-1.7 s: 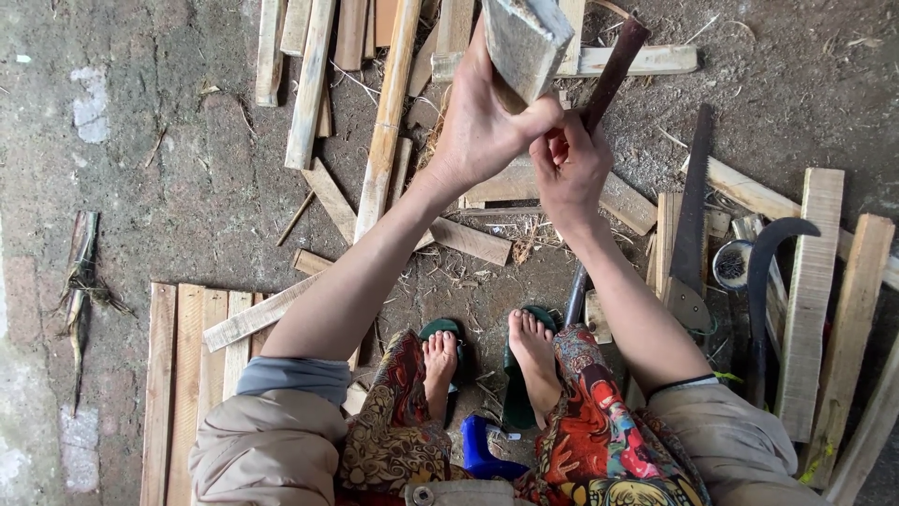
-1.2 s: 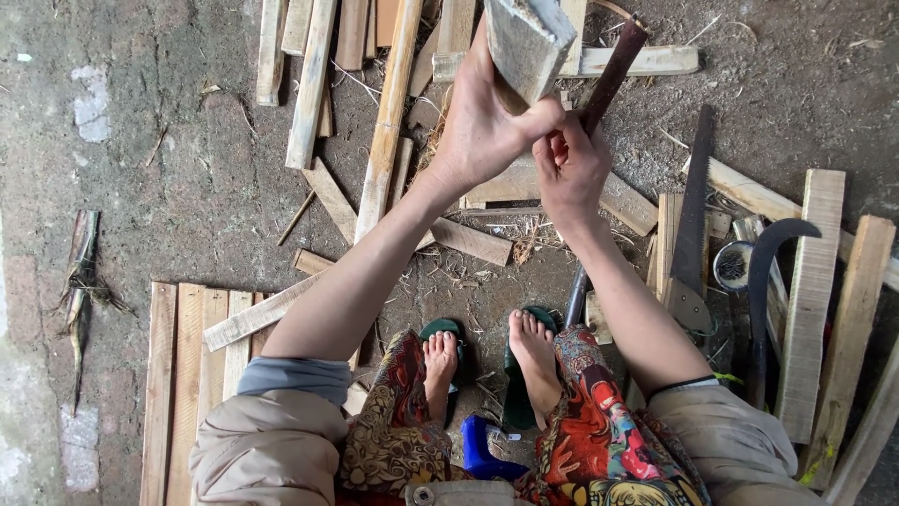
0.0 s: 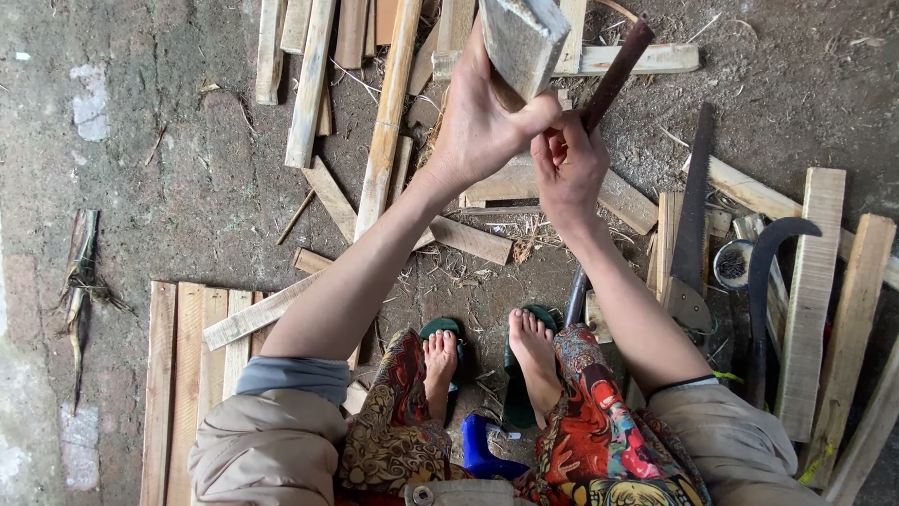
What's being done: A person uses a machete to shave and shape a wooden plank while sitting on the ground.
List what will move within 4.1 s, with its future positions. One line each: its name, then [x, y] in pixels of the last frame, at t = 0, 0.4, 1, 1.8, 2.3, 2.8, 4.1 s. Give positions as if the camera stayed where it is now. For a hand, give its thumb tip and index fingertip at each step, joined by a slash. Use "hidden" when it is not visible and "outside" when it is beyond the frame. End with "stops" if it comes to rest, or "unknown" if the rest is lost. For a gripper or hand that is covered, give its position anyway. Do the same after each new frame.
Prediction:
long pale wooden plank: [520, 56] [515, 57] [514, 58] [517, 66] [501, 61] [457, 41] [476, 65]
small reddish-handled knife: [612, 79] [609, 77] [611, 80] [606, 93] [610, 140] [594, 132] [577, 87]
left hand: [549, 101]/[530, 45] [554, 103]/[527, 51] [548, 107]/[527, 54] [544, 119]/[528, 62] [533, 115]/[515, 61] [496, 59]/[458, 18] [522, 109]/[485, 52]
right hand: [542, 129]/[544, 136] [539, 127]/[546, 131] [539, 133]/[545, 125] [539, 151]/[534, 140] [554, 163]/[555, 161] [537, 170]/[539, 173] [517, 141]/[519, 141]

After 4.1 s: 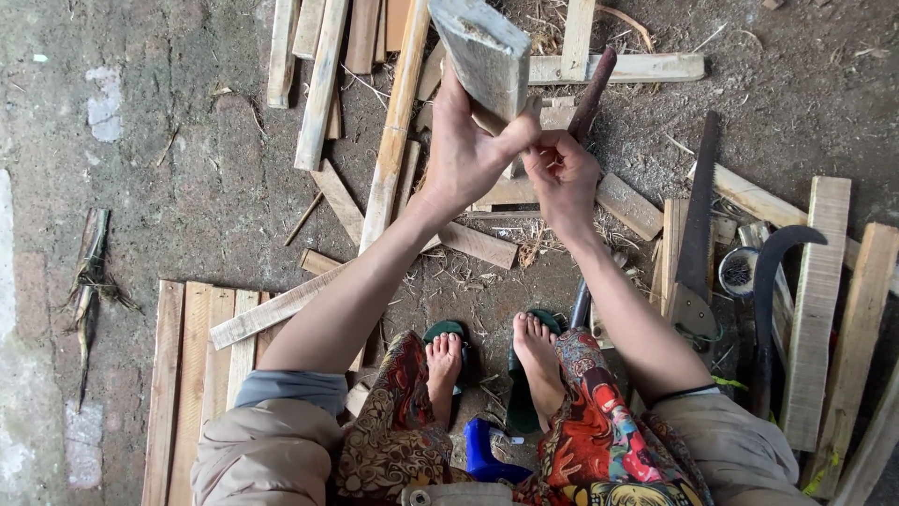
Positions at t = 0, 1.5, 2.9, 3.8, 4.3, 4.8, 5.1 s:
long pale wooden plank: [489, 73] [443, 71] [475, 117] [473, 120] [493, 167] [456, 141] [447, 139]
hooked machete with long handle: [763, 323] [763, 323] [829, 430] [791, 389] outside [590, 418] [573, 400]
small reddish-handled knife: [590, 96] [609, 160] [660, 192] stops
left hand: [533, 117]/[498, 61] [487, 85]/[458, 66] [520, 126]/[487, 99] [505, 112]/[470, 90] [486, 85]/[429, 66] [413, 26]/[347, 7] [373, 18]/outside
right hand: [526, 148]/[528, 148] [596, 203]/[583, 199] [731, 383]/[760, 380] [740, 365]/[771, 363] [677, 323]/[692, 304] [534, 276]/[540, 279] [530, 272]/[536, 270]

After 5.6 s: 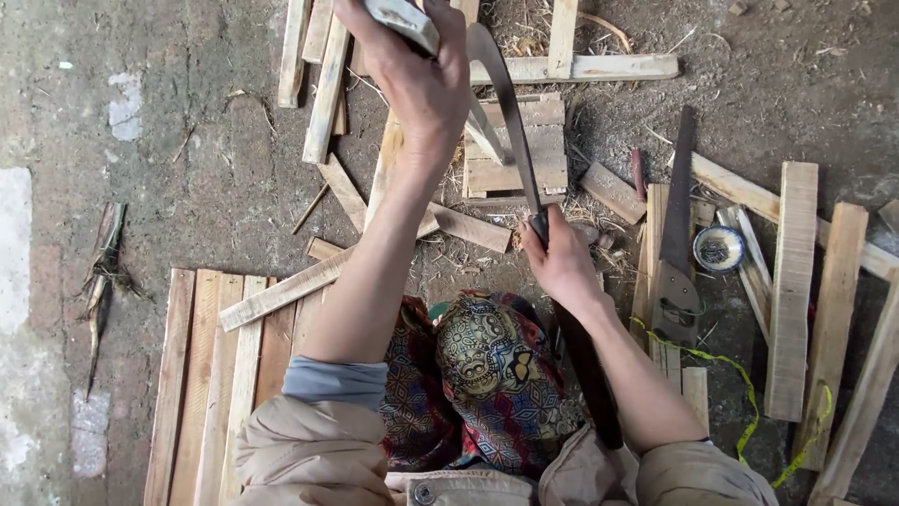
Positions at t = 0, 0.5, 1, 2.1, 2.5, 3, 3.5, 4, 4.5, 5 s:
long pale wooden plank: [464, 101] [468, 107] [451, 112] [465, 112] [459, 114] [459, 118] [459, 121] [471, 123] stops
hooked machete with long handle: [539, 219] [535, 224] [540, 219] [536, 216] [543, 202] [537, 210] [540, 206] [544, 201] [540, 200] [536, 203]
left hand: outside [437, 41]/outside [392, 31]/[352, 2] [401, 22]/outside [400, 32]/[360, 8] [396, 31]/[356, 10] [399, 29]/[360, 12] [412, 28]/[368, 7] [424, 34]/[384, 14] [419, 31]/[378, 9]
right hand: [525, 234]/[532, 236] [524, 236]/[532, 248] [525, 229]/[530, 237] [523, 222]/[529, 233] [524, 214]/[531, 226] [520, 216]/[528, 230] [525, 220]/[529, 229] [527, 215]/[530, 225] [524, 212]/[528, 225] [519, 216]/[523, 228]

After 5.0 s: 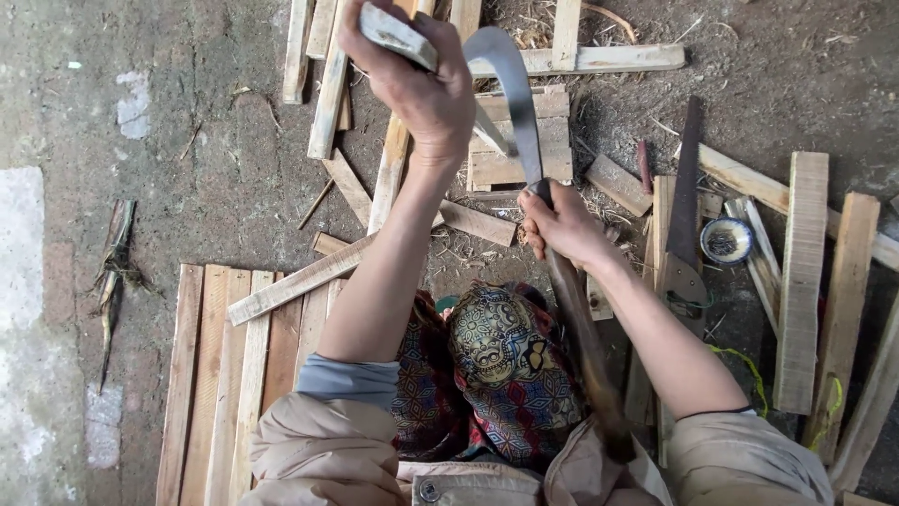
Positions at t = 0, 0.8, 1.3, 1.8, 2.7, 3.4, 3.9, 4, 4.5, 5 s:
long pale wooden plank: [475, 110] [428, 102] [372, 108] [383, 102] [398, 102] [397, 104] [405, 103] [407, 105] [396, 102] [397, 94]
hooked machete with long handle: [538, 191] [538, 215] [509, 223] [513, 213] [513, 207] [521, 202] [513, 207] [513, 208] [522, 205] [509, 207]
left hand: [417, 16]/outside [353, 15]/[310, 4] [271, 50]/[231, 54] [299, 40]/[240, 35] [325, 31]/[281, 22] [322, 29]/[276, 22] [330, 34]/[288, 21] [332, 37]/[289, 22] [315, 38]/[282, 22] [312, 30]/[260, 21]
right hand: [521, 205]/[525, 217] [535, 218]/[526, 229] [499, 233]/[503, 192] [505, 224]/[505, 182] [510, 216]/[508, 179] [513, 206]/[500, 191] [508, 212]/[509, 181] [505, 213]/[510, 181] [514, 208]/[505, 173] [504, 217]/[509, 181]

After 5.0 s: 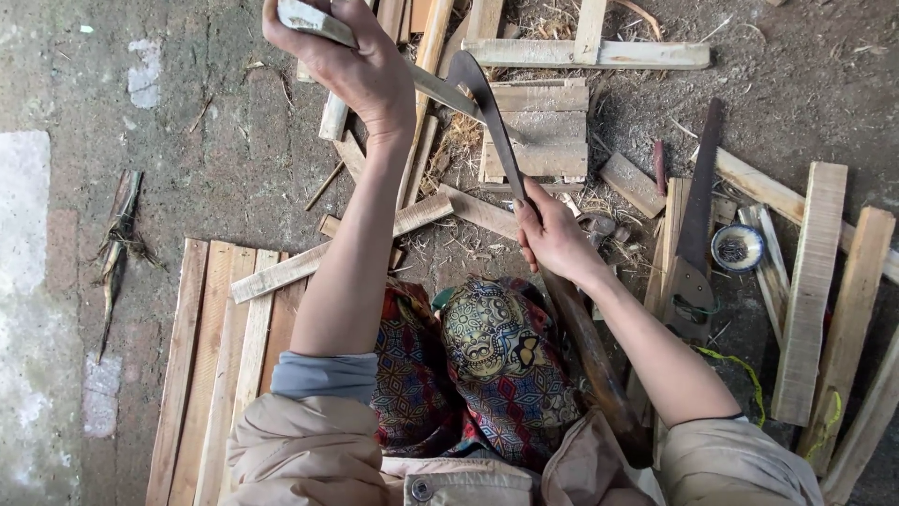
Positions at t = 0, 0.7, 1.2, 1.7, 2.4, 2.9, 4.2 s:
long pale wooden plank: [420, 79] [430, 79] [434, 83] [431, 96] [440, 97] hidden [411, 83]
hooked machete with long handle: [524, 202] [521, 197] [521, 198] [548, 196] [518, 189] [527, 191] [497, 187]
left hand: [338, 6]/outside outside [354, 3]/outside [354, 16]/[313, 2] [366, 19]/[323, 3] unknown
right hand: [518, 212]/[525, 176] [513, 204]/[522, 168] [514, 203]/[520, 169] [540, 195]/[534, 164] [509, 193]/[511, 159] [513, 192]/[522, 162] [488, 208]/[493, 167]

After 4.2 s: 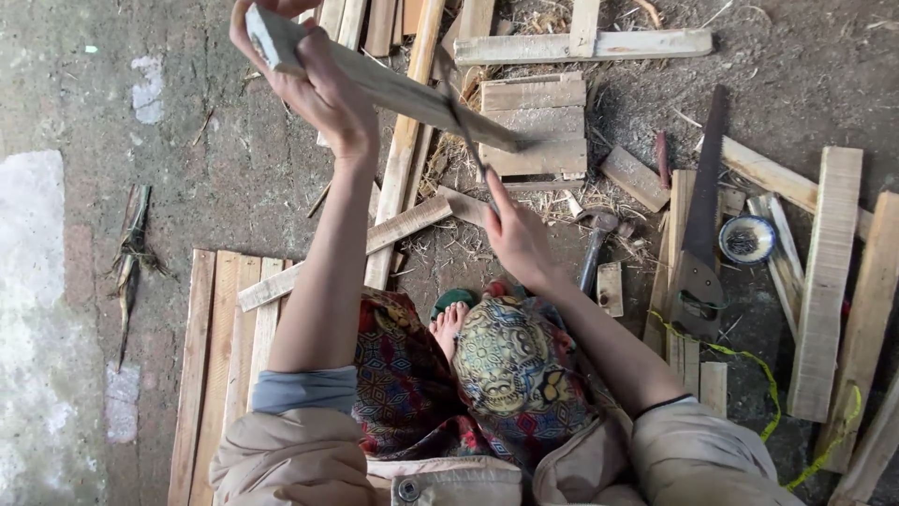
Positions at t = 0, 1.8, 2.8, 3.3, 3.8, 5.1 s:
long pale wooden plank: [393, 93] [449, 80] [438, 95] [417, 95] [407, 91] [454, 70]
hooked machete with long handle: [492, 190] [526, 197] [518, 207] [487, 208] [499, 208] [528, 182]
left hand: [305, 31]/[259, 0] outside [413, 28]/[391, 10] [349, 25]/[360, 56] [324, 21]/[332, 56] [401, 16]/outside
right hand: [484, 211]/[487, 169] [513, 203]/[522, 163] [510, 216]/[512, 184] [481, 207]/[482, 167] [494, 214]/[496, 181] [516, 186]/[514, 160]

